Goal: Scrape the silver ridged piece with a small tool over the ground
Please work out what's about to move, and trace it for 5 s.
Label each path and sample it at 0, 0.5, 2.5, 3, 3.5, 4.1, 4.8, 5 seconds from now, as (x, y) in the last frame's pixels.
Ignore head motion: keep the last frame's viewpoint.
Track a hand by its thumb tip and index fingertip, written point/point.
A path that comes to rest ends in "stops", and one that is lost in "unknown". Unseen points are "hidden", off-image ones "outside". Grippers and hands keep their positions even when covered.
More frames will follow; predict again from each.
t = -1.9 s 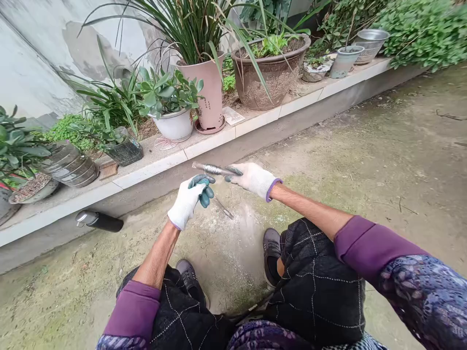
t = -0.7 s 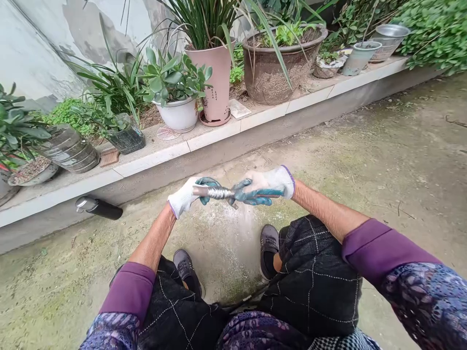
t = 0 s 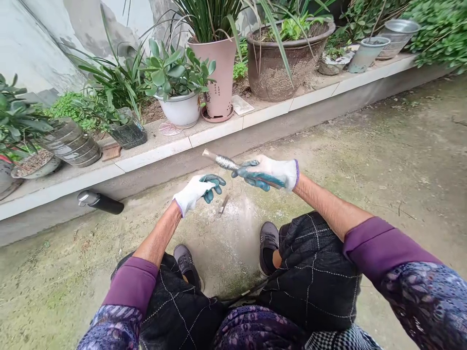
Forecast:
silver ridged stick: (225, 162) (230, 197) hidden (224, 164) (233, 199) (223, 167) (231, 197) (230, 176)
left hand: (219, 185)/(222, 183) (218, 198)/(222, 197) (215, 193)/(219, 192) (219, 187)/(224, 186) (221, 200)/(224, 195) (218, 185)/(223, 185) (216, 196)/(222, 195) (218, 192)/(225, 189)
right hand: (235, 175)/(233, 179) (234, 200)/(242, 199) unknown

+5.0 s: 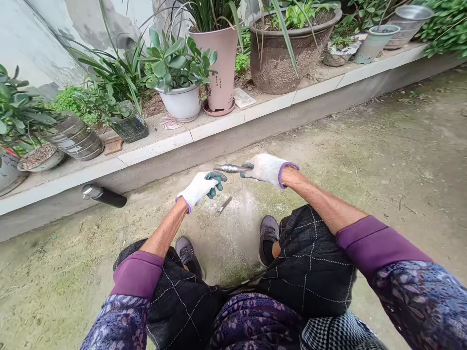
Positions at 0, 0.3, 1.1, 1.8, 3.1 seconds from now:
silver ridged stick: (231, 168) (226, 155) (230, 159) hidden (219, 153)
left hand: (219, 184)/(226, 181) (221, 184)/(227, 183) (219, 182)/(226, 180) (220, 191)/(223, 190) (216, 159)/(215, 152)
right hand: (242, 177)/(246, 177) (237, 172)/(235, 173) (241, 169)/(243, 170) unknown

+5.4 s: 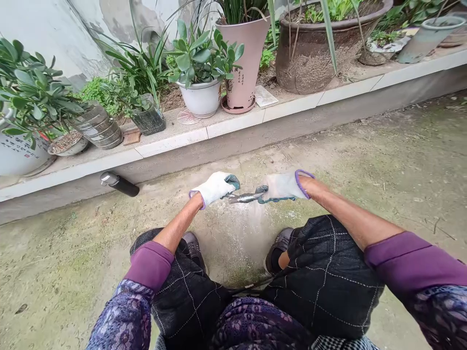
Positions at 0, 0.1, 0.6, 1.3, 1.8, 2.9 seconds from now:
silver ridged stick: (247, 197) (247, 192) (246, 169) (252, 149) (248, 153) (245, 196)
left hand: (235, 189)/(239, 190) (237, 190)/(242, 192) (234, 190)/(240, 191) (236, 183)/(242, 183) (236, 178)/(242, 177) (235, 191)/(238, 189)

